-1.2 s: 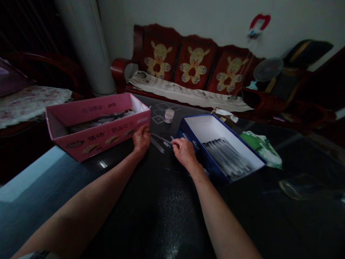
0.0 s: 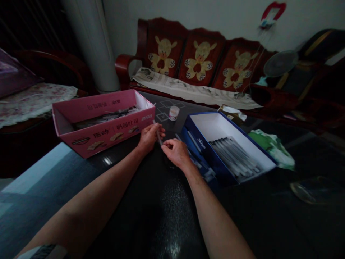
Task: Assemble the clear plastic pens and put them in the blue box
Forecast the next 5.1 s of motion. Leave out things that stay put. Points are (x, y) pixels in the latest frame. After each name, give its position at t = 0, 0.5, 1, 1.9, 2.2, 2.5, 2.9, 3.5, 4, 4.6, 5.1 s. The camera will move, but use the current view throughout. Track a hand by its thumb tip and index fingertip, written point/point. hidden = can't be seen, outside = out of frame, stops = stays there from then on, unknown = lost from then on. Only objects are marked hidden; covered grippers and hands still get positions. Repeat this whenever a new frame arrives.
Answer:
clear plastic pen: (158, 135) (163, 134) (164, 136) (172, 142) (173, 141) (173, 142) (173, 143) (173, 139) (165, 138) hidden hidden
thin pen refill: hidden (180, 170) (202, 145) (184, 141) (186, 139) (185, 140) (182, 143) hidden hidden hidden hidden
left hand: (160, 122)/(162, 127) (171, 133)/(174, 127) (174, 139)/(178, 132) (177, 144)/(179, 141) (177, 143)/(178, 142) (178, 144)/(178, 140) (179, 145)/(181, 140) (176, 143)/(179, 140) (173, 138)/(175, 135) (162, 131)/(164, 128) (155, 129)/(156, 125)
right hand: (165, 145)/(163, 146) (183, 171)/(182, 172) (200, 137)/(200, 134) (189, 137)/(185, 137) (185, 138)/(183, 135) (196, 135)/(196, 135) (184, 139)/(183, 140) (206, 155)/(202, 154) (188, 154)/(188, 152) (181, 153)/(189, 148) (175, 157)/(179, 149)

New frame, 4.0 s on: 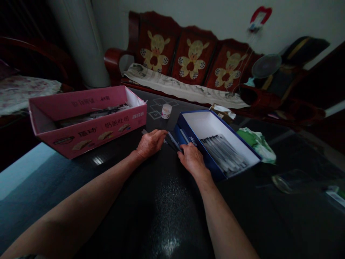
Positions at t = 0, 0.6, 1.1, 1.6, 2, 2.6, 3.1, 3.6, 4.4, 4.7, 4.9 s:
clear plastic pen: (155, 136) hidden hidden hidden hidden hidden hidden hidden (166, 139) stops
left hand: (165, 136)/(167, 133) (154, 129)/(156, 125) (147, 127)/(148, 123) (149, 129)/(151, 125) (164, 139)/(168, 135) (163, 139)/(166, 135) (164, 139)/(166, 135) (166, 137)/(166, 132) (169, 141)/(170, 138) stops
right hand: (180, 151)/(180, 149) (172, 150)/(181, 145) (167, 155)/(171, 147) (193, 151)/(188, 151) (189, 150)/(187, 151) (196, 148)/(193, 151) (194, 153)/(194, 158) (180, 134)/(180, 130) (173, 140)/(171, 136) stops

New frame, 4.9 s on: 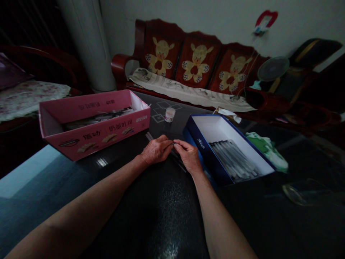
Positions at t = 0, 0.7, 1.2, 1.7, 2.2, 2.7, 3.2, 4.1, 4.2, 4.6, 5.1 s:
clear plastic pen: (169, 143) (172, 144) (172, 144) (173, 144) (173, 144) (178, 132) (158, 135) (167, 142) (168, 144) (173, 143) (174, 147)
clear pen cap: hidden hidden hidden hidden hidden (192, 171) (192, 171) (192, 171) (192, 166) (183, 145) (180, 148)
left hand: (172, 146)/(174, 144) (173, 147)/(174, 145) (173, 147)/(175, 146) (173, 147)/(175, 145) (173, 147)/(174, 145) (171, 139)/(170, 137) (160, 130)/(165, 126) (171, 144)/(173, 141) (172, 145)/(173, 142) (174, 147)/(178, 141) (174, 151)/(178, 146)
right hand: (175, 144)/(173, 141) (178, 143)/(175, 149) (179, 143)/(177, 151) (180, 142)/(178, 152) (178, 143)/(176, 151) (191, 136)/(184, 145) (184, 139)/(180, 144) (194, 169)/(193, 172) (193, 165)/(192, 168) (185, 147)/(181, 143) (184, 149)/(178, 147)

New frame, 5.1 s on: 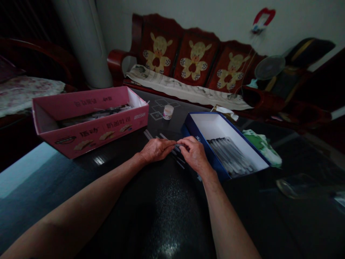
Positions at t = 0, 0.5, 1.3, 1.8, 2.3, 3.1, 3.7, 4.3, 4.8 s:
clear plastic pen: (172, 144) (172, 145) (172, 145) (174, 142) (175, 143) (226, 159) (220, 155) stops
left hand: (173, 148)/(177, 143) (173, 147)/(174, 147) (175, 147)/(172, 151) (174, 145)/(174, 142) (172, 145)/(178, 135) (167, 140)/(173, 130) (166, 140)/(173, 132) (167, 140)/(172, 134) (166, 140)/(171, 135)
right hand: (182, 146)/(177, 144) (180, 146)/(177, 144) (178, 144)/(176, 141) (181, 141)/(179, 139) (180, 146)/(178, 145) (224, 157)/(225, 160) (220, 159)/(222, 157) (223, 162)/(224, 159) (230, 169)/(225, 170)

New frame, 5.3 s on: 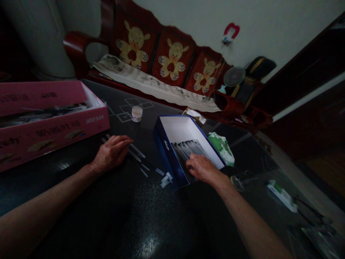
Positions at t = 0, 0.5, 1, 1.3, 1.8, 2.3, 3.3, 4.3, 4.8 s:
clear plastic pen: (134, 155) (134, 155) (134, 155) (134, 155) (134, 155) (134, 155) (132, 147) (128, 140) (129, 142)
thin pen refill: (142, 165) (142, 165) (142, 165) (142, 165) (142, 165) (142, 165) hidden (149, 136) (148, 137)
left hand: (127, 147)/(133, 142) (127, 147)/(134, 143) (128, 148)/(134, 145) (129, 151)/(136, 146) (127, 146)/(131, 143) (128, 147)/(133, 146) (123, 139)/(125, 139) (130, 142)/(130, 140) (130, 143)/(131, 142)
right hand: (192, 169)/(189, 171) (192, 172)/(189, 175) (191, 173)/(189, 176) (198, 163)/(198, 166) (140, 184)/(142, 187) (154, 163)/(152, 166) (139, 151)/(141, 152) (154, 135)/(151, 133) (152, 135)/(150, 134)

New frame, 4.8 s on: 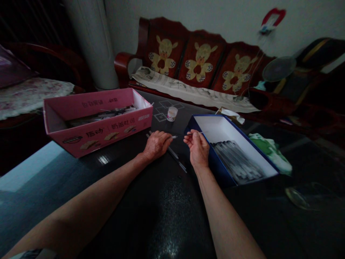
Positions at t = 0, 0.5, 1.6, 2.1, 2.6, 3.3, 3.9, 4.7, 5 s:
clear plastic pen: (170, 138) (170, 137) (168, 136) (170, 140) (172, 141) (174, 143) stops
thin pen refill: (191, 134) (182, 135) hidden hidden hidden hidden hidden hidden hidden
left hand: (172, 139)/(171, 139) (173, 142)/(176, 135) (170, 140)/(175, 133) (174, 143)/(176, 139) (174, 145)/(175, 141) (175, 146)/(175, 144) stops
right hand: (195, 132)/(191, 131) (187, 135)/(186, 131) (182, 171)/(180, 175) (181, 140)/(179, 136) (178, 143)/(176, 139) (181, 140)/(179, 146) (179, 144)/(178, 145) (180, 142)/(179, 149) (178, 142)/(181, 152)

